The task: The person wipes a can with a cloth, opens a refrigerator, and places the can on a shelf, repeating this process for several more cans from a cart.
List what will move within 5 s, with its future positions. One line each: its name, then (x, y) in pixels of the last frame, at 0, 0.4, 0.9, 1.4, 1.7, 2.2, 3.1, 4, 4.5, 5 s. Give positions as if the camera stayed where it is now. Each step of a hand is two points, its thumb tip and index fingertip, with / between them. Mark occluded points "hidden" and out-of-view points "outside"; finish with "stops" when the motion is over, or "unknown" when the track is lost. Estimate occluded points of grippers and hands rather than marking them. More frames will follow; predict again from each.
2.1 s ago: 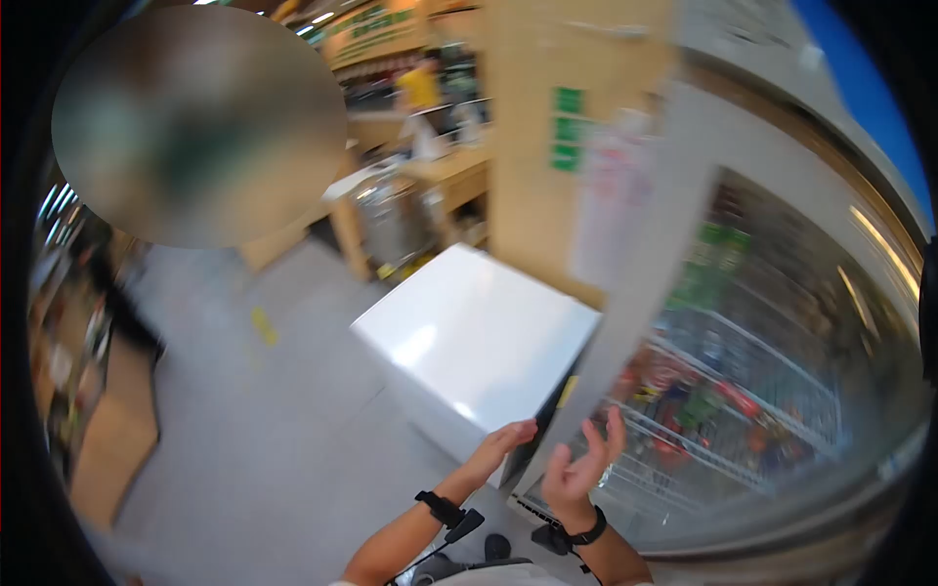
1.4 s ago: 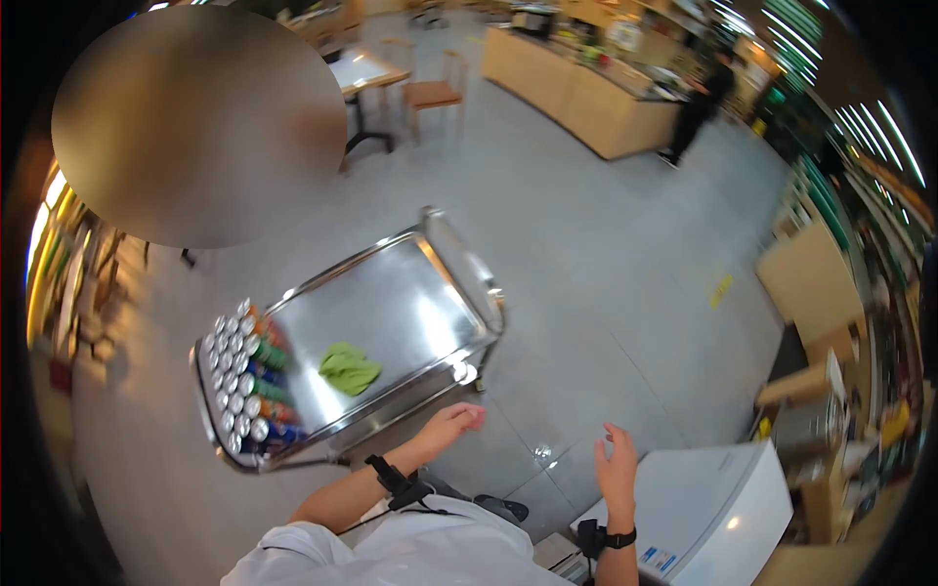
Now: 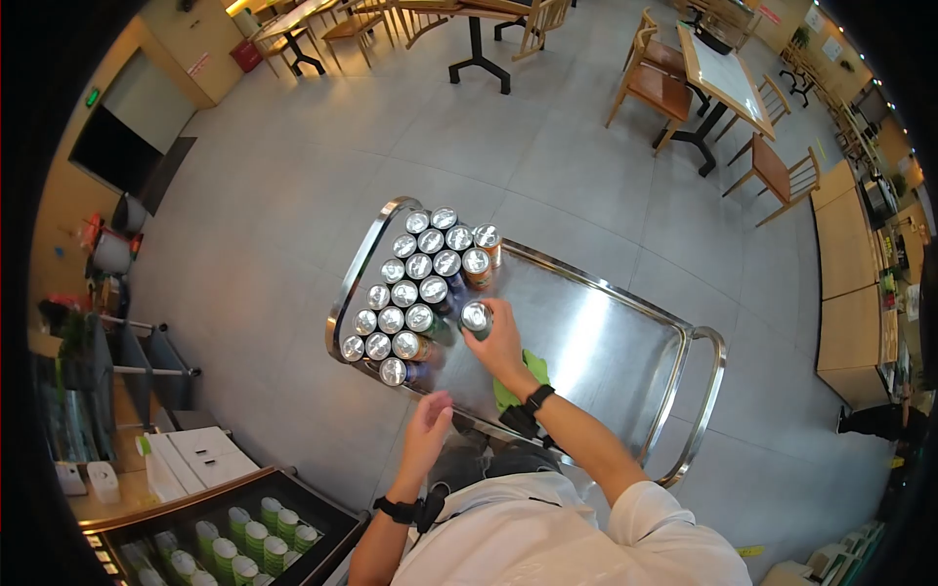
green Sprite can: (476, 319) (508, 407) (500, 410) (482, 429) (458, 492) (428, 465) (407, 534) (417, 510) (421, 534) (439, 549)
green cleaning cloth: (525, 381) (525, 381) (517, 381) (506, 409) (494, 421) (465, 452) (499, 432) (453, 478) (451, 499) (466, 488)
left hand: (447, 407)/(446, 393) (473, 372)/(504, 382) (452, 371)/(489, 385) (455, 373)/(494, 387) (473, 407)/(511, 412) (439, 383)/(490, 403) (425, 417)/(480, 430) (424, 406)/(472, 429) (425, 410)/(472, 440) (453, 423)/(488, 453)
right hand: (469, 329)/(485, 303) (501, 385)/(515, 348) (523, 411)/(521, 387) (508, 438)/(520, 407) (479, 453)/(492, 439) (449, 487)/(460, 476) (462, 465)/(491, 450) (438, 515)/(446, 502) (444, 527)/(459, 520) (451, 521)/(471, 512)

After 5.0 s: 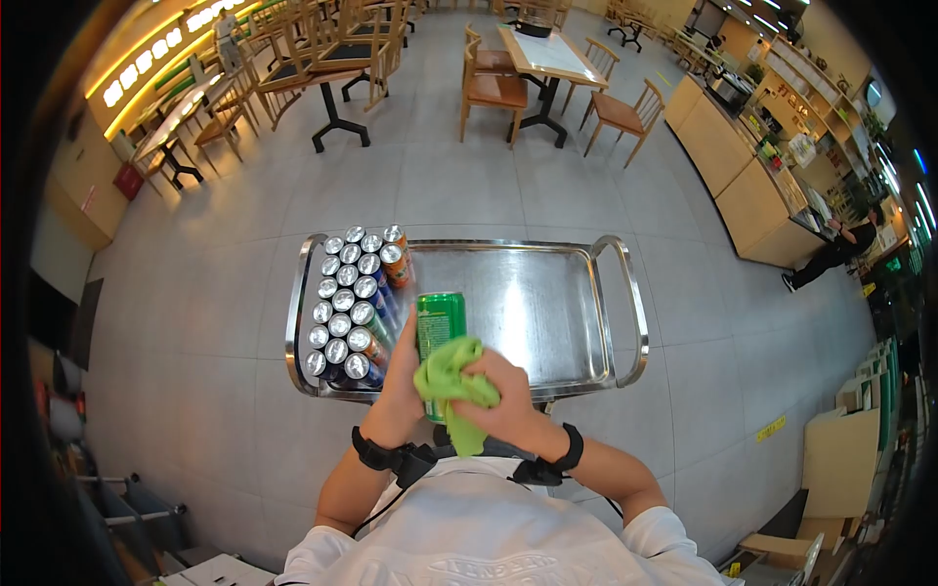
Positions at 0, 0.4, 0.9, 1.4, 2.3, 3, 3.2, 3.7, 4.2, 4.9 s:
green Sprite can: (441, 340) (448, 368) (437, 365) (397, 332) (391, 315) (424, 325) (436, 338) (414, 369) (425, 358) (437, 345)
green cleaning cloth: (454, 384) (468, 321) (458, 326) (434, 431) (462, 381) (483, 335) (476, 352) (493, 342) (427, 392) (484, 349)
left hand: (416, 307)/(453, 319) (423, 322)/(454, 321) (405, 316)/(445, 317) (357, 292)/(406, 300) (342, 300)/(382, 281) (440, 336)/(428, 302) (467, 363)/(425, 303) (439, 396)/(418, 341) (442, 426)/(443, 372) (457, 360)/(452, 320)
right hand: (452, 396)/(463, 370) (461, 312)/(470, 306) (441, 340)/(459, 313) (442, 443)/(435, 418) (469, 343)/(470, 331) (487, 328)/(477, 311) (491, 316)/(462, 316) (492, 336)/(494, 321) (451, 409)/(434, 384) (477, 322)/(467, 333)

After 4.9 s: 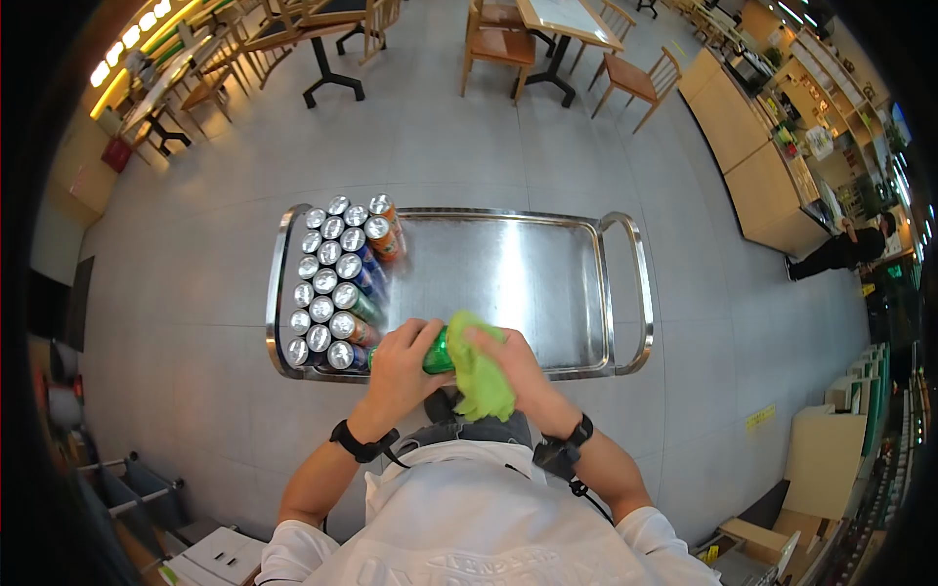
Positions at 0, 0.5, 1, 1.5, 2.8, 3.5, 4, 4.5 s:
green Sprite can: (425, 352) (464, 323) (490, 302) (533, 392) outside (687, 571) outside outside
green cleaning cloth: (478, 366) (504, 317) (483, 322) (483, 322) hidden hidden hidden hidden
left hand: (447, 367)/(441, 326) (473, 298)/(470, 290) (489, 260)/(508, 275) (561, 360)/(566, 373) (693, 585)/outside (718, 574)/outside outside outside
right hand: (470, 331)/(459, 339) (505, 300)/(497, 306) (539, 314)/(523, 314) (513, 428)/(513, 407) outside outside outside outside

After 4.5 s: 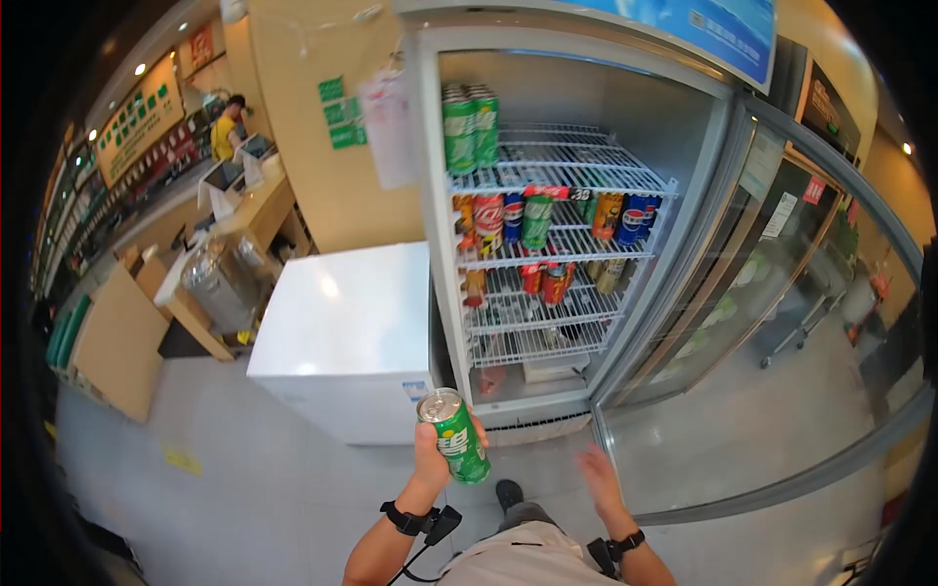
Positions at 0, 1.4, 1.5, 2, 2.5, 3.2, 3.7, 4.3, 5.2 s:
green Sprite can: (456, 437) (489, 136) (487, 136) (484, 133) (487, 138) (487, 138) (487, 138) (487, 138) hidden
glass refrigerator door: (755, 322) (755, 322) (755, 322) (755, 322) (755, 322) (775, 331) (746, 327) (565, 227) hidden
left hand: (415, 422)/(468, 412) (453, 211)/(414, 186) (452, 211)/(415, 187) (454, 211)/(416, 189) (451, 230)/(419, 209) (424, 227)/(420, 210) (401, 218)/(424, 203) (382, 223)/(429, 221) outside/(477, 585)
right hand: (589, 470)/(596, 450) (483, 139)/(506, 121) (484, 140)/(509, 118) (484, 141)/(515, 116) (778, 392)/(802, 385) (845, 467)/(841, 450) (652, 501)/(708, 469) (425, 250)/(430, 220) (464, 491)/(453, 492)

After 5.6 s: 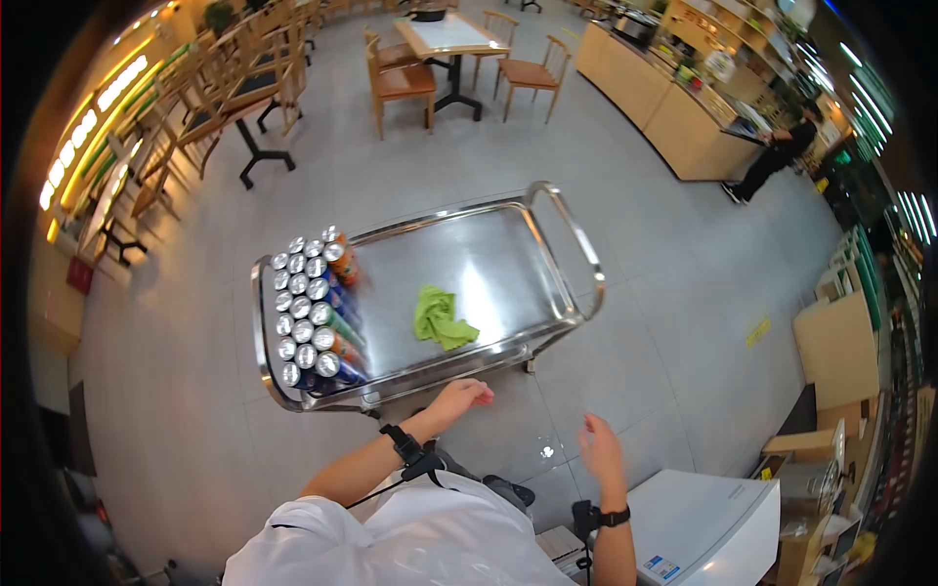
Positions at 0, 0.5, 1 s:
left hand: (484, 386)/(492, 395) (309, 339)/(323, 342) (284, 343)/(297, 343)
right hand: (578, 434)/(585, 417) (344, 280)/(344, 252) (332, 265)/(336, 254)

